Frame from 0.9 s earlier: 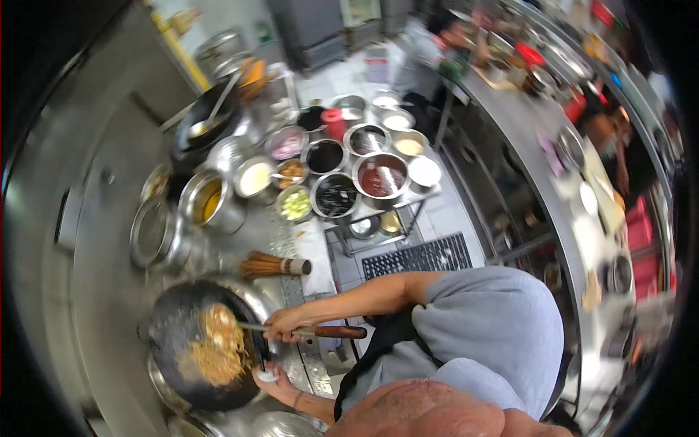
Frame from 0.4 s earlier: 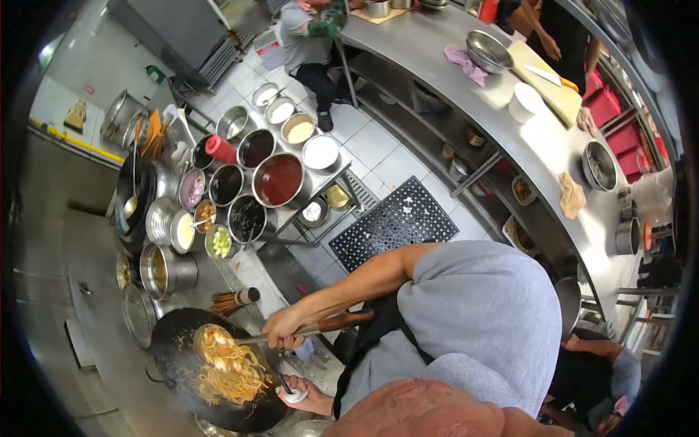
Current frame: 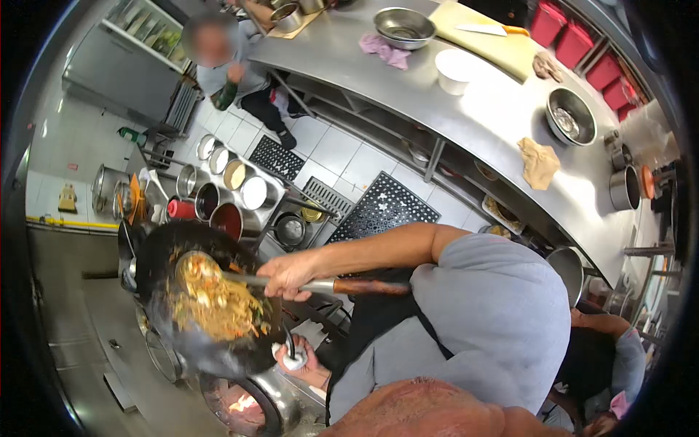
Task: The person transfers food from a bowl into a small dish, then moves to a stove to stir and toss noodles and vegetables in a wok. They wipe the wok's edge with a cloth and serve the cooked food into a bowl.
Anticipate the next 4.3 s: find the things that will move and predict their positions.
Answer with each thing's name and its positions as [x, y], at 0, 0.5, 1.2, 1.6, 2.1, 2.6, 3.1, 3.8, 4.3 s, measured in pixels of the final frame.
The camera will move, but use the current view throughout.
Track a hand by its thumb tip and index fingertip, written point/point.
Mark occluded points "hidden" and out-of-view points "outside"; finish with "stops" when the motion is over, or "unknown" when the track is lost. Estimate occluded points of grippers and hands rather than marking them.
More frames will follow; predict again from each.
black wok with noodles: [210, 297] [339, 154] [370, 134] [371, 127] [365, 133] [360, 133] [359, 141] [358, 145] [354, 146]
metal ladle with wooden handle: [278, 283] [405, 160] [450, 103] [492, 69] [497, 84] [493, 103] [498, 105] [492, 91] [400, 137]
small white cloth: [293, 358] [334, 256] [331, 212] [342, 209] [353, 218] [351, 217] [350, 223] stops
left hand: [279, 347]/[285, 349] [337, 246]/[338, 248] [340, 205]/[342, 207] [350, 202]/[351, 204] [359, 209]/[362, 212] [358, 208]/[359, 211] [356, 213]/[358, 214] stops
right hand: [269, 298]/[269, 293] [393, 163]/[379, 150] [443, 91]/[430, 85] [484, 60]/[488, 63] [494, 84]/[495, 83] [490, 112]/[490, 102] [496, 111]/[502, 93] [485, 104]/[488, 92] [398, 144]/[394, 127]

